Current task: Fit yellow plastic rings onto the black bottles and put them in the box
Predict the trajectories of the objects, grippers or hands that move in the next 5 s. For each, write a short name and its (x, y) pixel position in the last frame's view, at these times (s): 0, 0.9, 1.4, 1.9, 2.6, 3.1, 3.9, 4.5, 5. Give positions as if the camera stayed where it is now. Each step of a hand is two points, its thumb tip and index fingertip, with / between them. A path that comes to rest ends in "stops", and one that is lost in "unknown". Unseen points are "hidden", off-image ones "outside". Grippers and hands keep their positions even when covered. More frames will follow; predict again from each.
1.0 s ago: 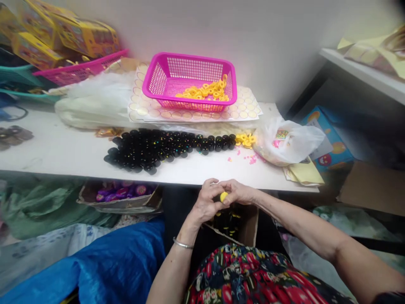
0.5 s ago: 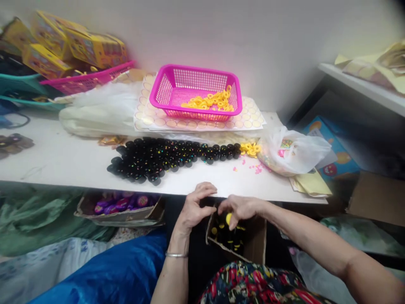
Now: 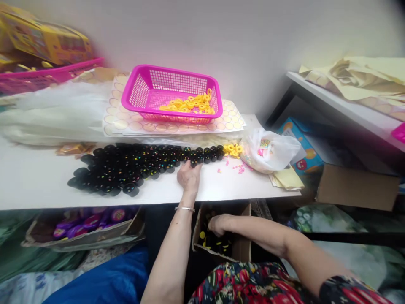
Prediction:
yellow plastic ring: hidden hidden hidden hidden hidden hidden (226, 172) (225, 173) (214, 176)
left hand: (200, 164)/(196, 168) (218, 181)/(215, 179) (220, 182)/(216, 179) (218, 182)/(216, 183) (219, 181)/(216, 180) (218, 182)/(215, 179) (220, 182)/(216, 180) (220, 183)/(216, 179) (215, 183)/(215, 181)

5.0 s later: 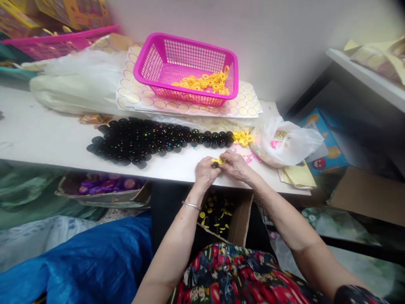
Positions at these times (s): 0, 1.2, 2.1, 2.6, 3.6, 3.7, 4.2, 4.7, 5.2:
small black bottle: (215, 165) (220, 165) (224, 170) (221, 171) (225, 173) (225, 170) (227, 175) (242, 192) (251, 205)
yellow plastic ring: (218, 160) (221, 162) (226, 166) (222, 166) (226, 169) (226, 167) (228, 171) (244, 189) (252, 204)
left hand: (218, 168)/(219, 166) (220, 156)/(219, 160) (228, 171)/(224, 169) (226, 176)/(224, 174) (228, 162)/(223, 165) (228, 161)/(222, 164) (237, 179)/(227, 169) (249, 202)/(247, 186) (256, 216)/(260, 205)
right hand: (222, 164)/(220, 165) (220, 155)/(221, 159) (230, 171)/(229, 167) (226, 172)/(223, 171) (226, 162)/(225, 165) (225, 161)/(225, 164) (232, 168)/(232, 170) (245, 171)/(239, 184) (258, 211)/(239, 198)

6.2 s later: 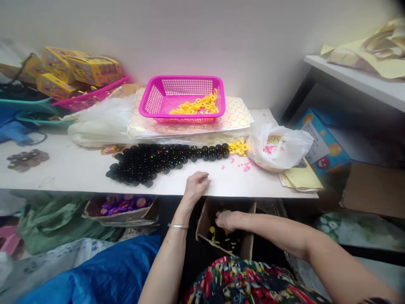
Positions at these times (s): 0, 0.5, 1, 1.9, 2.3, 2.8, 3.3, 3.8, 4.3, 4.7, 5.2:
small black bottle: hidden hidden hidden (215, 161) (218, 174) stops
left hand: (209, 182)/(210, 177) (204, 164)/(204, 161) (214, 159)/(212, 158) (217, 165)/(215, 160) (220, 178)/(217, 170) (222, 178)/(220, 173) (221, 179)/(221, 174) (221, 179)/(219, 172) (223, 179)/(220, 173) (222, 179)/(220, 173) (224, 181)/(219, 169)
right hand: (231, 235)/(224, 231) (231, 228)/(230, 228) (230, 169)/(228, 169) (233, 176)/(232, 177) (234, 174)/(233, 176) (224, 170)/(222, 173) (221, 173)/(220, 176) (226, 163)/(224, 165) (245, 152)/(242, 148) (249, 148)/(246, 146) (224, 166)/(228, 165)

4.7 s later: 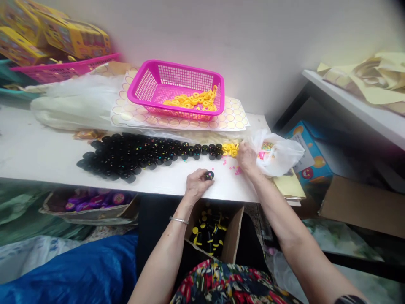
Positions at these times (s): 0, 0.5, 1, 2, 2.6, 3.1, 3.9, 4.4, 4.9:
small black bottle: (208, 176) (209, 176) (207, 177) (211, 179) (209, 181) (226, 203) (240, 227) (214, 237) hidden
yellow plastic ring: hidden (213, 171) (209, 176) (211, 176) (210, 177) (228, 200) (242, 226) (215, 235) hidden
left hand: (213, 181)/(211, 174) (214, 182)/(210, 170) (208, 175)/(208, 173) (210, 170)/(211, 175) (217, 182)/(209, 176) (235, 214)/(235, 200) (246, 242)/(252, 224) (216, 200)/(217, 186) (216, 158)/(213, 157)
right hand: (243, 151)/(239, 149) (217, 168)/(221, 167) (209, 172)/(211, 173) (210, 171)/(212, 174) (215, 179)/(217, 178) (232, 182)/(228, 195) (248, 240)/(231, 223) (218, 245)/(211, 235) (221, 233)/(219, 233)

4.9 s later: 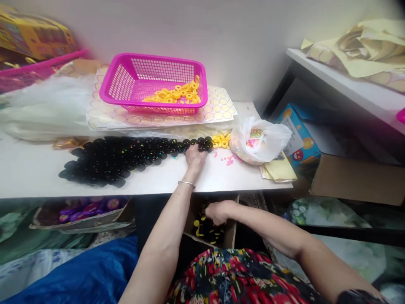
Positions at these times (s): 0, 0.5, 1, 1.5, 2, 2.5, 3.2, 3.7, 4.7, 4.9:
small black bottle: hidden (206, 161) (210, 172) stops
left hand: (206, 151)/(203, 151) (209, 165)/(207, 160) (214, 176)/(213, 172) stops
right hand: (218, 223)/(215, 224) (230, 165)/(228, 168) (224, 169)/(221, 171) (223, 169)/(221, 172) (213, 169)/(212, 172) (213, 169)/(213, 175) (212, 171)/(211, 175) (231, 147)/(228, 145) (224, 149)/(225, 146) (223, 151)/(222, 147)

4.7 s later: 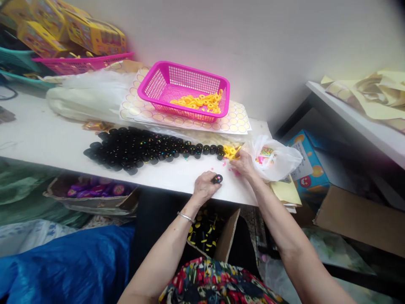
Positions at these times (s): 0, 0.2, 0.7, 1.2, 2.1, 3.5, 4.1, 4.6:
small black bottle: (217, 179) (217, 180) (215, 180) (216, 180) (219, 183) (221, 180) (222, 182) (229, 198)
yellow plastic ring: (237, 152) (235, 155) (218, 178) (218, 178) (220, 181) (223, 177) (226, 179) (232, 196)
left hand: (219, 184)/(219, 180) (220, 185)/(219, 180) (219, 183)/(218, 184) (216, 174)/(218, 177) (221, 174)/(221, 178) (223, 171)/(218, 179) (223, 175)/(223, 179) (235, 204)/(235, 194)
right hand: (233, 160)/(234, 158) (233, 161)/(232, 158) (219, 182)/(221, 182) (217, 181)/(219, 181) (219, 171)/(218, 179) (218, 177)/(221, 177) (222, 182)/(221, 179) (239, 207)/(234, 193)

